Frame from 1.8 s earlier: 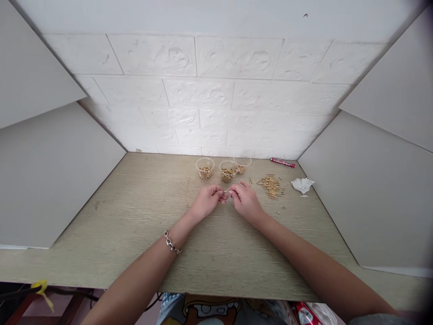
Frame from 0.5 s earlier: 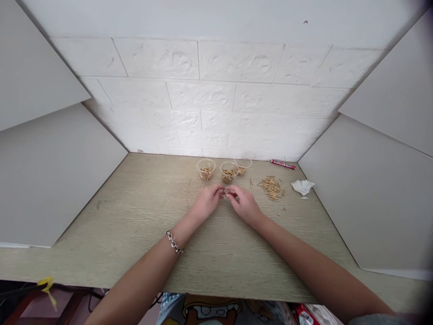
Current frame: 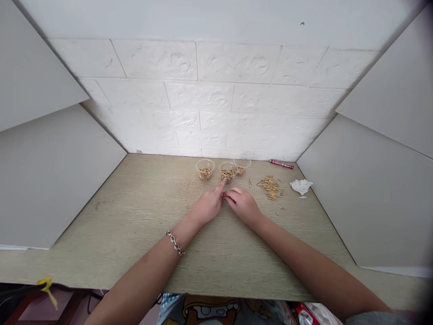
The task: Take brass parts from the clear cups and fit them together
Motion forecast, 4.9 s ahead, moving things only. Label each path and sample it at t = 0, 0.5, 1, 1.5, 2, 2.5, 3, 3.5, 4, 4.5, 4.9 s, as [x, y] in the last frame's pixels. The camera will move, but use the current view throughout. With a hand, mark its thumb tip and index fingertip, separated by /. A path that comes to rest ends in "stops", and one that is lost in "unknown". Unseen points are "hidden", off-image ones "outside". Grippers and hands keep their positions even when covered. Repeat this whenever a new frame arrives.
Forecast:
assembled brass pin: [225, 194] [233, 188] [231, 190] [242, 182] [265, 175] hidden hidden hidden hidden hidden hidden
left hand: [223, 196]/[226, 180] [223, 191]/[224, 179] [223, 193]/[227, 186] [224, 195]/[226, 178] [225, 198]/[226, 177] [225, 201]/[232, 186] [225, 202]/[232, 189] [222, 203]/[232, 194] [222, 203]/[232, 199] [206, 176]/[212, 175] [211, 176]/[212, 178]
right hand: [226, 197]/[223, 197] [234, 190]/[233, 193] [234, 189]/[235, 194] [244, 183]/[245, 187] [266, 179]/[266, 178] [209, 162]/[205, 164] [208, 167]/[206, 168] [207, 168]/[205, 169] [205, 169]/[203, 168] [212, 166]/[209, 168] [214, 172]/[211, 173]

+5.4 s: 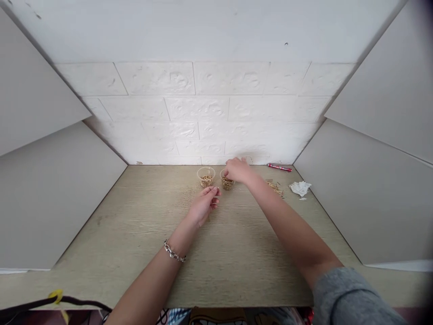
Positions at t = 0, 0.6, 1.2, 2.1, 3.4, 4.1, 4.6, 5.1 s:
small brass sleeve: [218, 190] [218, 190] [223, 194] stops
small brass pin: hidden [226, 170] [226, 193] [226, 194] stops
left hand: [220, 188]/[219, 192] [220, 189]/[219, 192] [228, 194]/[229, 199] [226, 194]/[226, 199] [226, 196]/[226, 201] [220, 198]/[224, 201] stops
right hand: [229, 176]/[228, 178] [227, 170]/[226, 173] [228, 192]/[226, 192] [227, 194]/[224, 194] [228, 196]/[227, 196] stops

